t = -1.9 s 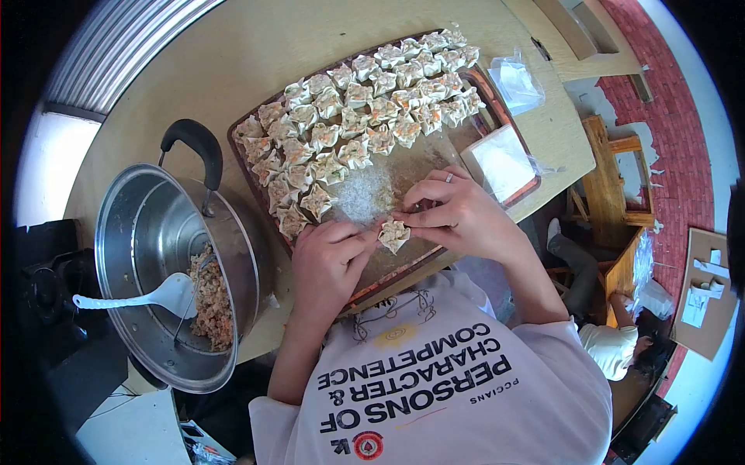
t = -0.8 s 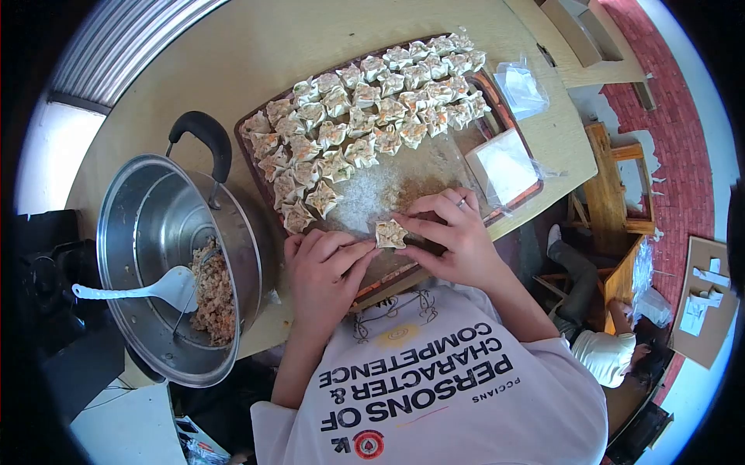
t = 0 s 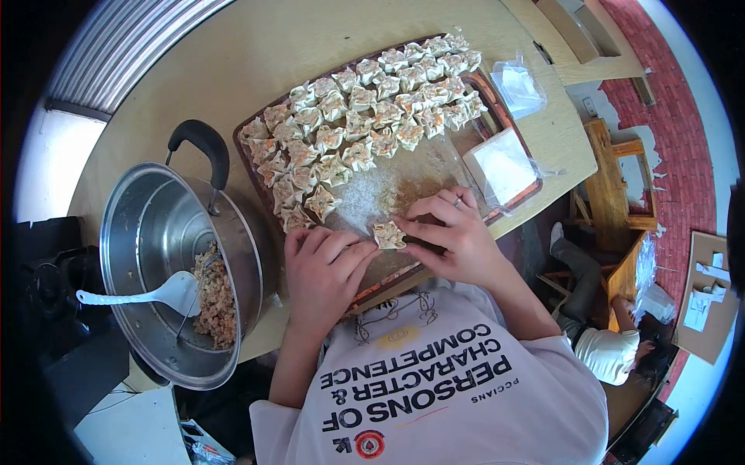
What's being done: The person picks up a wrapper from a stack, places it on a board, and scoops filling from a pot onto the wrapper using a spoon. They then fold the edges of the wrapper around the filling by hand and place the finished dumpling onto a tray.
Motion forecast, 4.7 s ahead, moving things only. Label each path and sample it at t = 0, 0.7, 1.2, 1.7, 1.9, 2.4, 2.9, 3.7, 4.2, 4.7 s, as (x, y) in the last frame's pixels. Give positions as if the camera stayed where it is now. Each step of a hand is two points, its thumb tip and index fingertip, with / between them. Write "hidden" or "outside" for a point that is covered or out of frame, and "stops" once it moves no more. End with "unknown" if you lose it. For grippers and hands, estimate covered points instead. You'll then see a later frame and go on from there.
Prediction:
folded dumpling: (389, 236) (389, 235) (390, 238) (391, 239) (390, 237) (360, 202) (350, 191) stops
left hand: (367, 255)/(367, 248) (358, 245)/(365, 216) (361, 244)/(377, 223) (367, 243)/(376, 230) (358, 254)/(368, 231) (327, 268)/(330, 252) (328, 267)/(329, 247) (327, 271)/(331, 255) (321, 270)/(321, 253) (330, 276)/(326, 257)
right hand: (411, 249)/(398, 223) (416, 241)/(406, 226) (415, 234)/(408, 229) (413, 238)/(406, 228) (411, 256)/(408, 222) (372, 220)/(369, 193) (362, 205)/(358, 178) (538, 205)/(544, 197) (514, 210)/(517, 188) (510, 212)/(514, 189)

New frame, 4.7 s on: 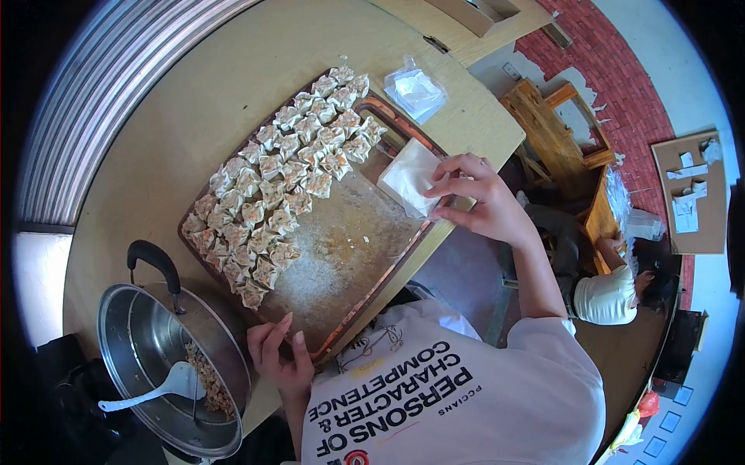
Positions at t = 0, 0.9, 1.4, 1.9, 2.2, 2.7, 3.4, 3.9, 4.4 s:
square white dumpling wrapper: (412, 177) (412, 175) (412, 175) (416, 176) (417, 177) (418, 177) (419, 178) (428, 189) (433, 247)
right hand: (437, 219)/(431, 198) (433, 222)/(423, 196) (432, 215)/(428, 201) (438, 221)/(434, 213) (439, 224)/(434, 213) (444, 222)/(435, 203) (447, 219)/(439, 199) (466, 226)/(454, 209) (450, 244)/(443, 228)

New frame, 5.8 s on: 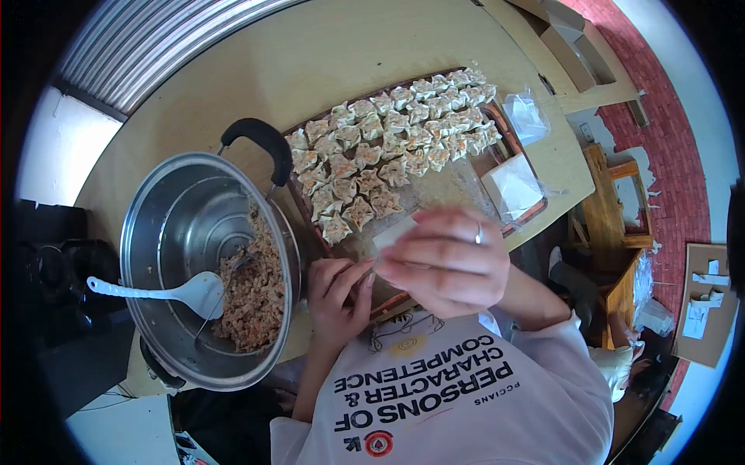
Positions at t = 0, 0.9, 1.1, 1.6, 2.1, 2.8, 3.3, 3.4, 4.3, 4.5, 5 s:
square white dumpling wrapper: (395, 234) (409, 248) stops
metal spoon: (220, 291) (223, 266) (224, 261) (221, 253) (242, 252) (233, 251) (252, 271) (248, 272) (274, 219) (392, 196) (455, 230)
scoop of minced filling: hidden hidden hidden hidden hidden hidden hidden hidden (241, 292) (330, 258) (411, 240)
left hand: (366, 279)/(367, 261) (371, 284)/(371, 267) (375, 283)/(376, 270) (381, 284)/(383, 272) (382, 284)/(384, 271) (382, 284)/(383, 273) (383, 285)/(384, 273) (382, 284)/(383, 272) (380, 284)/(384, 272) (371, 279)/(373, 266) (388, 267)/(392, 246)
right hand: (394, 274)/(388, 268) (194, 317)/(190, 310) (185, 270)/(183, 261) (232, 234)/(232, 226) (246, 228)/(248, 222) (245, 219)/(243, 217) (254, 256)/(259, 244) (245, 257)/(251, 245) (287, 195)/(286, 192) (429, 168)/(422, 162) (485, 241)/(489, 234)

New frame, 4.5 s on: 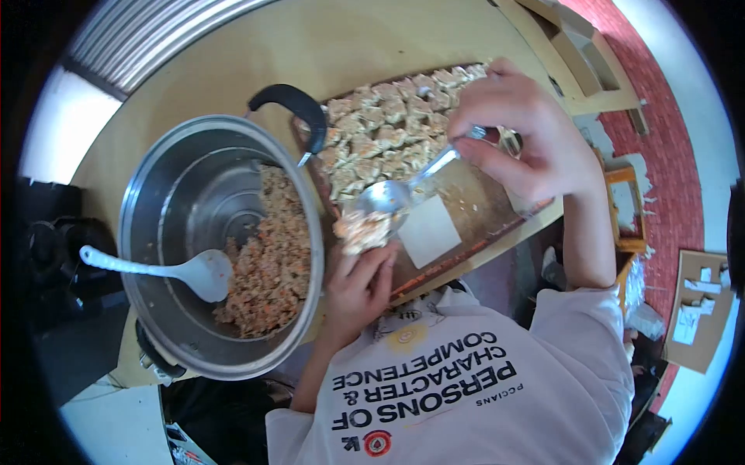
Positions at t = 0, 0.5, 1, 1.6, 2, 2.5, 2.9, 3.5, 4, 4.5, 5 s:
metal spoon: (426, 172) (477, 213) (485, 227) (482, 225) (492, 213) (490, 209) (489, 211) (487, 216) (492, 217) (486, 217) (480, 221)
scoop of minced filling: (363, 230) (434, 221) (434, 227) stops
left hand: (389, 261)/(393, 247) (408, 249)/(415, 226) (411, 248)/(416, 230) (405, 255)/(405, 228) (406, 257)/(402, 223) (411, 257)/(400, 217) stops
right hand: (470, 145)/(464, 139) (505, 225)/(509, 218) (506, 244)/(508, 236) (532, 212)/(517, 213) (545, 199)/(530, 200) (540, 196)/(527, 198) unknown

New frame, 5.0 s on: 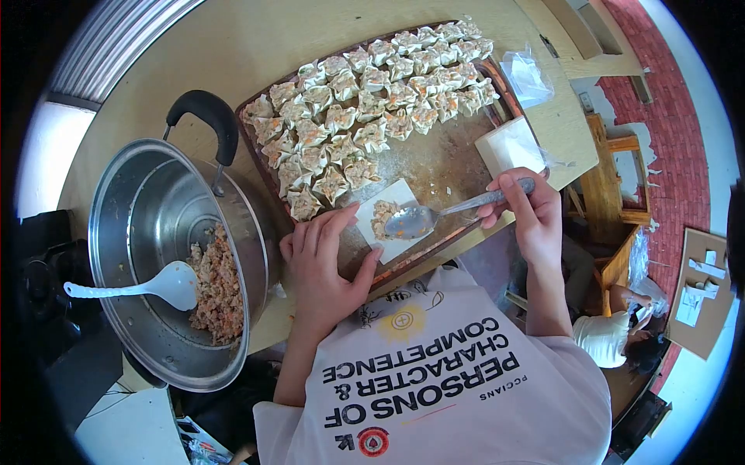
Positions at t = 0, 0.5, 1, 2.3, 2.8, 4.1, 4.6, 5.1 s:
metal spoon: (455, 208) (452, 218) (457, 202) (452, 196) (452, 201) (479, 203) (464, 216) (477, 211)
right hand: (505, 177)/(491, 184) (501, 193)/(488, 200) (505, 176)/(493, 180) (500, 161)/(491, 169) (504, 171)/(492, 179) (533, 202)/(519, 194) (512, 207)/(504, 207) (533, 197)/(517, 199)

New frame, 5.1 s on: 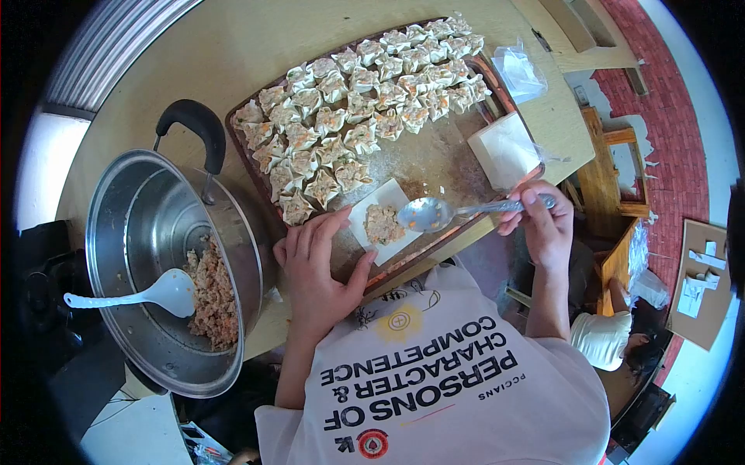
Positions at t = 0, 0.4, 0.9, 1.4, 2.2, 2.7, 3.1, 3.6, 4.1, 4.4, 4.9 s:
square white dumpling wrapper: (385, 222) (385, 222) (386, 222) (387, 210) stops
metal spoon: (471, 209) (458, 216) (448, 222) (457, 208) (462, 205) (451, 206) (460, 180) (453, 184) (453, 183) (447, 190) (450, 202)
scoop of minced filling: (384, 223) (384, 223) (384, 223) (384, 215) (387, 208) stops
right hand: (528, 194)/(511, 196) (512, 200)/(496, 204) (509, 218)/(493, 217) (516, 198)/(500, 197) (518, 189)/(504, 193) (505, 196)/(495, 196) (519, 175)/(506, 173) (508, 171)/(494, 172) (503, 168)/(492, 167) (500, 167)/(487, 168) (491, 189)/(485, 186)

